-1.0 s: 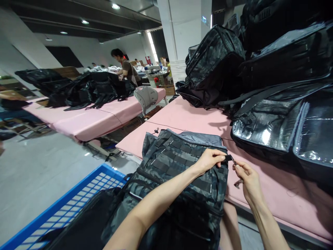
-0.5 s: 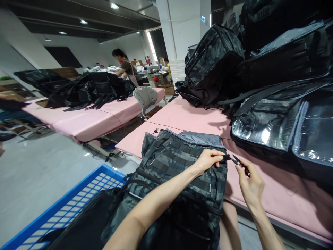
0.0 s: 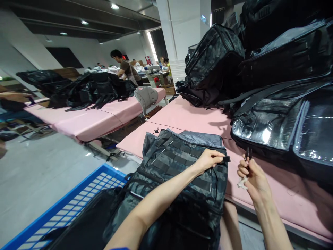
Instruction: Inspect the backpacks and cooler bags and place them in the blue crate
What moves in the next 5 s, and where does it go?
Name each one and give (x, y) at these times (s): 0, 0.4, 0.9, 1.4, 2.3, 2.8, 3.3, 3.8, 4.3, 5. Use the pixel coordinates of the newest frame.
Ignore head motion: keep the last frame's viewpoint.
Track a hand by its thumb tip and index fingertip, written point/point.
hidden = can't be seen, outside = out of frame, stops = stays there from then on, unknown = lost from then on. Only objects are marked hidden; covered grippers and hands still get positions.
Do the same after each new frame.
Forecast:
dark camouflage backpack: (174, 191) (174, 194) (174, 195) (175, 200) (177, 198) (176, 194) (177, 185) (173, 179) stops
black thread snips: (248, 158) (239, 163) (240, 169) (238, 168) (238, 174) (248, 160) (197, 150) (163, 143) (169, 137) (176, 138)
left hand: (224, 160)/(227, 159) (225, 158)/(227, 158) (222, 160)/(227, 160) (225, 166)/(229, 166) (214, 164)/(216, 171) (202, 186)/(205, 181) (153, 151)/(153, 142) (155, 146)/(157, 144) (154, 147)/(157, 145) (167, 141)/(168, 139)
right hand: (246, 161)/(240, 159) (237, 165)/(237, 160) (229, 167)/(230, 169) (225, 164)/(227, 167) (229, 172)/(231, 169) (233, 158)/(230, 157) unknown

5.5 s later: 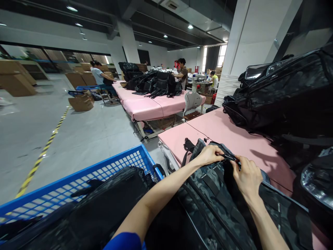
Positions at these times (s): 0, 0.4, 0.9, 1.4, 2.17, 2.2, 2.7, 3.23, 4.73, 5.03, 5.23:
dark camouflage backpack: (225, 207) (226, 204) (227, 204) (226, 209) (225, 208) (225, 208) (224, 209) (225, 207) (236, 186) (239, 198) (236, 192)
black thread snips: (233, 159) (233, 160) (233, 168) (237, 160) (227, 154) (225, 154) (228, 163) (225, 163) outside outside outside
left hand: (224, 158)/(225, 156) (224, 158)/(225, 156) (228, 159)/(229, 157) (222, 156)/(229, 158) (205, 152)/(209, 150) (205, 151)/(209, 149) (212, 154)/(213, 153) (211, 152)/(212, 152) (157, 136)/(162, 137) (222, 153)/(226, 150) (275, 201)/(294, 208)
right hand: (234, 160)/(236, 157) (235, 160)/(237, 157) (233, 160)/(232, 158) (231, 157)/(227, 163) (215, 153)/(219, 157) (215, 153)/(219, 157) (221, 161)/(225, 157) (219, 160)/(221, 158) (323, 108)/(319, 111) (325, 240)/(321, 240) outside

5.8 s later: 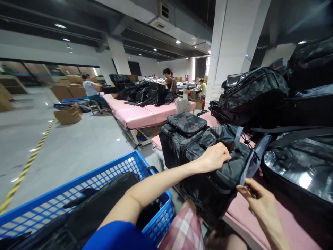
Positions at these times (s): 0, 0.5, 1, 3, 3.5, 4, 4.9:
dark camouflage backpack: (206, 161) (204, 160) (204, 162) (207, 166) (207, 163) (232, 137) (220, 149)
black thread snips: (252, 192) (237, 164) (236, 163) (238, 145) (249, 141) hidden hidden
left hand: (230, 157)/(228, 159) (228, 154)/(226, 158) (226, 153)/(225, 158) (223, 137)/(224, 138) (223, 134)/(227, 135) (199, 105)/(197, 106) (197, 150)/(202, 159)
right hand: (238, 183)/(241, 180) (238, 165)/(241, 162) (242, 167)/(242, 165) (238, 144)/(238, 144) (251, 142)/(250, 141) (238, 139)/(235, 132) (218, 175)/(205, 166)

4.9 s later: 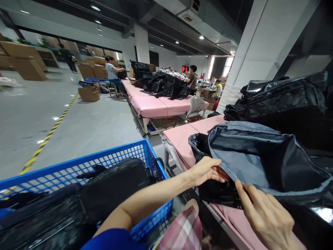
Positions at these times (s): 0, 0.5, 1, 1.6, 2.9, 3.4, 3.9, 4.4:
dark camouflage backpack: (255, 167) (243, 190) (233, 198) (236, 187) (241, 193) (240, 192) (238, 184) (234, 196)
black thread snips: hidden outside (327, 171) outside outside outside (331, 179) outside
left hand: (225, 160)/(228, 171) (251, 233)/outside unknown
right hand: (249, 195)/(236, 182) outside (321, 172)/(319, 171) outside outside outside (326, 179)/(324, 182) outside

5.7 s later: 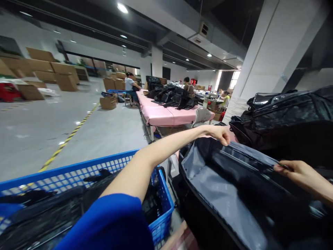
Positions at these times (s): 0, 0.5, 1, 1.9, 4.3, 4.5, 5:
dark camouflage backpack: (245, 198) (246, 194) (252, 207) (250, 208) (248, 208) (247, 215) (244, 220)
left hand: (226, 147)/(227, 146) (222, 139)/(222, 140) (249, 157)/(246, 160) (248, 157)/(246, 160) (236, 155)/(239, 150) (238, 166)/(239, 169) (241, 177)/(244, 177)

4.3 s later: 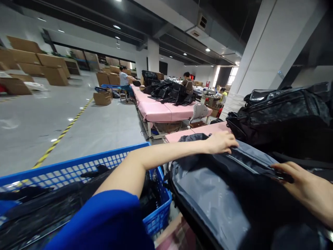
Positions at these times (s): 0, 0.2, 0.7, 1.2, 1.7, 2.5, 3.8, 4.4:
dark camouflage backpack: (239, 196) (239, 202) (235, 206) (236, 209) (235, 207) (233, 206) (230, 202) (232, 203)
black thread snips: hidden hidden hidden hidden (288, 182) (276, 182) (253, 164) (279, 171)
left hand: (230, 148)/(233, 144) (231, 158)/(233, 161) (234, 168)/(237, 168) (248, 169)/(243, 170) (245, 163)/(243, 166) (243, 165)/(242, 167) (234, 158)/(232, 160) (235, 157)/(232, 160)

